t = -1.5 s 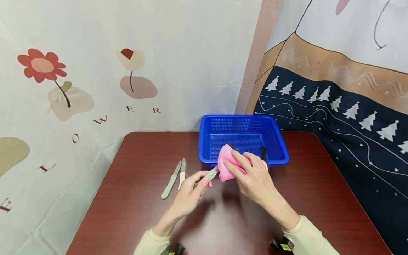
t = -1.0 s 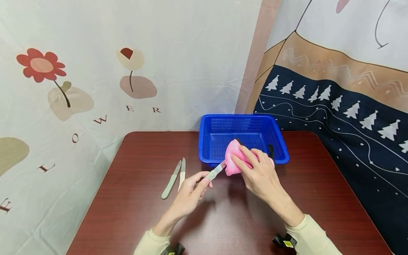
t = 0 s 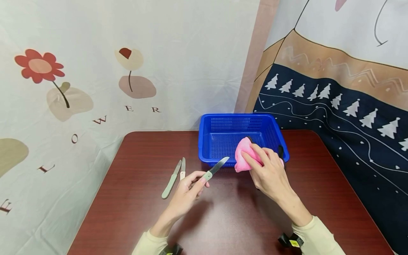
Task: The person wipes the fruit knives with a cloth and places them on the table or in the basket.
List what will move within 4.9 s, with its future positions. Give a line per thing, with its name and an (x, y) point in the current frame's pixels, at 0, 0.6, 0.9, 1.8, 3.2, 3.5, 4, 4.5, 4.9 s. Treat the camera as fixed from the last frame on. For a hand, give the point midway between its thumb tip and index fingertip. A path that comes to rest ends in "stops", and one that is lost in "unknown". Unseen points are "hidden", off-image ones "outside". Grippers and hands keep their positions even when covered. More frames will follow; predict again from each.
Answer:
pink cloth: (245, 155) (249, 157) (251, 158) (257, 166) (259, 171) (259, 171) (259, 172) stops
green-handled fruit knife: (209, 174) (203, 176) (199, 175) (209, 163) (222, 133) (224, 130) (244, 149) stops
left hand: (202, 181) (197, 180) (195, 179) (198, 168) (214, 139) (217, 136) (220, 130) (224, 132) (221, 134)
right hand: (240, 161) (246, 161) (247, 162) (252, 169) (256, 174) (254, 174) (253, 174) stops

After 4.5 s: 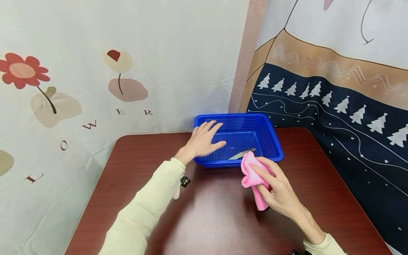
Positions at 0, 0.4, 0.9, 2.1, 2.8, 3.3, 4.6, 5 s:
pink cloth: (252, 172) (251, 173) (251, 175) (237, 184) (236, 184) (236, 185) (236, 181) (237, 172)
green-handled fruit knife: (175, 179) (175, 179) (175, 179) (175, 179) (174, 181) (169, 180) (169, 168) (190, 166)
left hand: (218, 133) (215, 135) (203, 143) (164, 177) (161, 182) (158, 182) (155, 169) (172, 165)
right hand: (248, 176) (248, 177) (247, 178) (231, 186) (230, 187) (230, 187) (231, 183) (232, 175)

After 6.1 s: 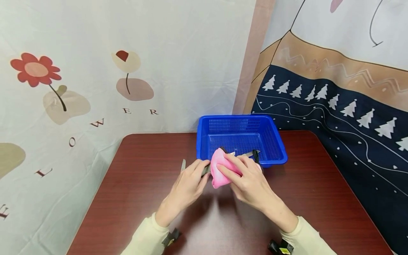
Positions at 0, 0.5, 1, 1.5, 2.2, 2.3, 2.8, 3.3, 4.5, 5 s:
pink cloth: (221, 169) (222, 167) (226, 164) (232, 160) (242, 155) (240, 155) (226, 164) (218, 171) (233, 161) (239, 157)
right hand: (218, 172) (219, 171) (223, 167) (229, 165) (239, 161) (238, 162) (223, 169) (215, 174) (229, 164) (235, 162)

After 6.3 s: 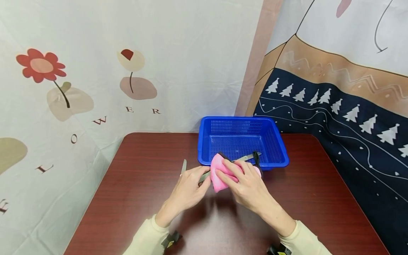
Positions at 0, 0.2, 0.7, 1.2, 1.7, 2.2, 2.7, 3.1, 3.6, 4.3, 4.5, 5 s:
pink cloth: (221, 173) (222, 171) (229, 167) (233, 164) (239, 160) (244, 157) (224, 171) (220, 172) (225, 169) (235, 162) (238, 160) (244, 157)
right hand: (218, 176) (219, 174) (226, 170) (229, 167) (236, 164) (240, 163) (221, 174) (218, 175) (222, 173) (231, 165) (234, 164) (239, 163)

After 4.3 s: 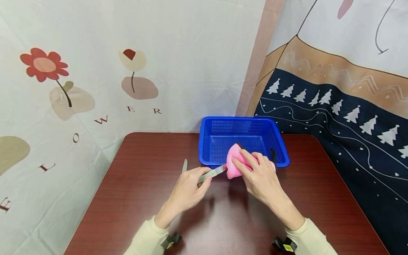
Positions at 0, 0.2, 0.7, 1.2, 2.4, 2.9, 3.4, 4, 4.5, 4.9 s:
pink cloth: (236, 161) (239, 160) (245, 157) (225, 171) (231, 164) (239, 159) (246, 157) (248, 157) (245, 160) (235, 167)
right hand: (232, 165) (235, 164) (240, 162) (222, 173) (228, 168) (234, 164) (243, 162) (245, 163) (241, 166) (231, 171)

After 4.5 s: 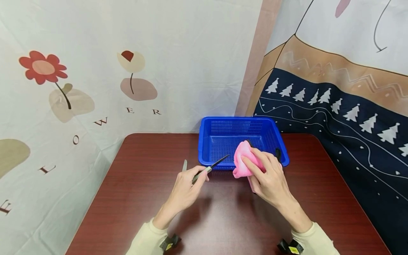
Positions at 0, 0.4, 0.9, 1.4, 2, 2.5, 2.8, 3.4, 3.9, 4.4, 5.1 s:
pink cloth: (244, 159) (234, 167) (222, 172) (224, 168) (235, 160) (246, 156) (246, 155) (225, 169) (219, 171) (227, 164) (235, 160)
green-handled fruit knife: (208, 170) (208, 170) (207, 173) (209, 172) (211, 172) (211, 171) (210, 171) (210, 172) (204, 178) (211, 174) (211, 173)
right hand: (240, 165) (230, 171) (220, 176) (221, 172) (231, 165) (242, 162) (242, 161) (222, 172) (216, 175) (224, 168) (231, 165)

